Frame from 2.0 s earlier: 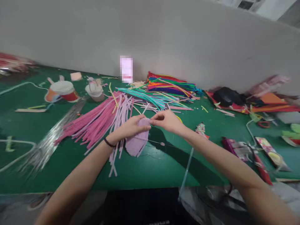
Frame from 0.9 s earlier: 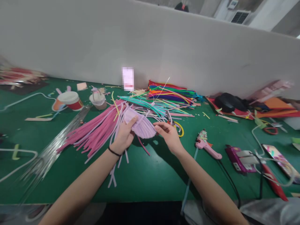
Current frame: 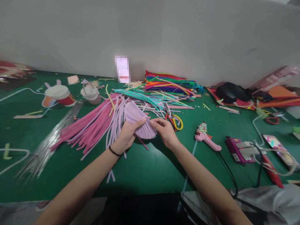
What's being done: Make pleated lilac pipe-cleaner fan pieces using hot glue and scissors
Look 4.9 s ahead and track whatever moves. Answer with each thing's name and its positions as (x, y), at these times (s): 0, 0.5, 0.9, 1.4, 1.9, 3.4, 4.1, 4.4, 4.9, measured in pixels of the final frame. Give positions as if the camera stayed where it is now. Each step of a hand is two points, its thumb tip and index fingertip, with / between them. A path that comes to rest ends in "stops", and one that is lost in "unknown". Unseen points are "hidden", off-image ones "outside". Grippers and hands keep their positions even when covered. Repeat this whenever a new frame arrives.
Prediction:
lilac pipe-cleaner fan piece: (140, 121) (134, 119) (130, 115) (132, 117) (133, 117) (131, 116) stops
left hand: (147, 120)/(146, 114) (139, 114)/(138, 111) (133, 111)/(132, 107) (138, 114)/(135, 109) (139, 114)/(135, 108) (141, 116)/(138, 112) (144, 117)/(139, 114) stops
right hand: (150, 122)/(149, 123) (150, 128)/(147, 128) (152, 124)/(152, 125) (150, 126)/(151, 129) (151, 125)/(151, 126) (147, 132)/(148, 130) (147, 127)/(147, 132) (147, 128)/(147, 131) (146, 129)/(146, 130)

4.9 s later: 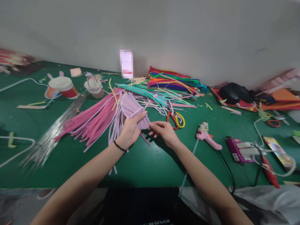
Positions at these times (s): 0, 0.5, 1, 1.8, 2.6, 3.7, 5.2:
lilac pipe-cleaner fan piece: (134, 112) (135, 112) (136, 113) (133, 114) (134, 110) (147, 103) (132, 113)
left hand: (148, 113)/(144, 111) (146, 113)/(145, 110) (143, 111)/(144, 109) (141, 111)/(140, 108) (144, 107)/(148, 104) (154, 90)/(149, 93) (129, 103)/(143, 102)
right hand: (149, 125)/(149, 125) (149, 125)/(149, 126) (150, 124)/(152, 128) (166, 109)/(162, 109) (155, 102)/(155, 108) (164, 96)/(162, 99) (172, 118)/(174, 110)

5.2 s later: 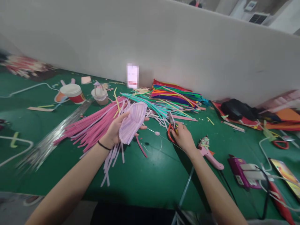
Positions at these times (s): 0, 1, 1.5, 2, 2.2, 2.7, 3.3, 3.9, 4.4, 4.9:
lilac pipe-cleaner fan piece: (133, 122) (137, 119) (132, 119) (134, 117) (137, 119) (135, 118) (138, 120) (132, 116) stops
left hand: (130, 113)/(144, 113) (137, 115)/(139, 112) (131, 111)/(137, 111) (134, 116)/(138, 109) (138, 120)/(142, 113) (135, 117)/(135, 110) (150, 126)/(144, 118) (144, 123)/(139, 117) stops
right hand: (172, 130)/(174, 122) (144, 128)/(145, 130) (147, 138)/(146, 137) (148, 129)/(151, 129) (150, 128)/(147, 132) (153, 126)/(149, 130) (160, 123)/(157, 125) (191, 144)/(189, 136) (219, 155)/(223, 153) (210, 158)/(213, 153)

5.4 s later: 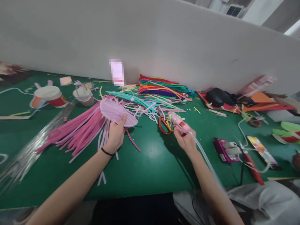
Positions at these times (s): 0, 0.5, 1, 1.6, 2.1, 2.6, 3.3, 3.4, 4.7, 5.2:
lilac pipe-cleaner fan piece: (118, 112) (122, 114) stops
pink hot glue gun: (181, 124) (163, 133) stops
left hand: (128, 114)/(125, 110) (133, 118)/(129, 112) stops
right hand: (176, 129)/(176, 126) (155, 137)/(157, 136) stops

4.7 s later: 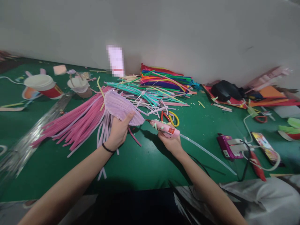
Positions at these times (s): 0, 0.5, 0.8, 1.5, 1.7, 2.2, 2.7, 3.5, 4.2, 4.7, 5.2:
lilac pipe-cleaner fan piece: (123, 108) (123, 108) (124, 109) (123, 109) (123, 109) (123, 108) (123, 109) (123, 109) (114, 104) (119, 107) (119, 107)
pink hot glue gun: (166, 129) (166, 129) (166, 129) (167, 129) (167, 129) (165, 129) (166, 130) (166, 130) (193, 125) (195, 130) (195, 130)
left hand: (135, 112)/(131, 106) (135, 112)/(131, 106) (135, 113)/(131, 106) (135, 112)/(131, 107) (135, 112)/(131, 107) (135, 112)/(131, 107) (135, 112)/(132, 108) (135, 112)/(131, 107) (127, 107)/(122, 102) (133, 113)/(127, 104) (132, 110)/(125, 103)
right hand: (159, 133)/(162, 132) (160, 133)/(160, 130) (160, 132)/(158, 129) (160, 131)/(160, 129) (160, 132)/(162, 132) (159, 133)/(162, 133) (160, 133)/(162, 133) (159, 132)/(161, 132) (196, 132)/(195, 125) (158, 120)/(160, 106) (148, 126)/(145, 123)

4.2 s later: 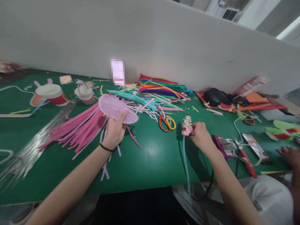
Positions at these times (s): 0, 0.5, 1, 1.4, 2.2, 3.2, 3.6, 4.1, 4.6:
lilac pipe-cleaner fan piece: (118, 109) (122, 112) (122, 112) (123, 111) (123, 111) (123, 112) (123, 112) (124, 113) (128, 113)
left hand: (129, 112)/(124, 108) (135, 117)/(128, 109) (133, 115)/(127, 109) (134, 115)/(127, 109) (136, 118)/(133, 116) (137, 115)/(132, 112) (136, 116)/(132, 113) (137, 116)/(133, 112) (146, 126)/(143, 125)
right hand: (191, 134)/(190, 127) (156, 123)/(158, 110) (148, 128)/(145, 125) (148, 131)/(144, 128) (139, 128)/(137, 125) (142, 124)/(142, 124) (143, 123)/(142, 125) (143, 123)/(143, 126) (146, 123)/(145, 125)

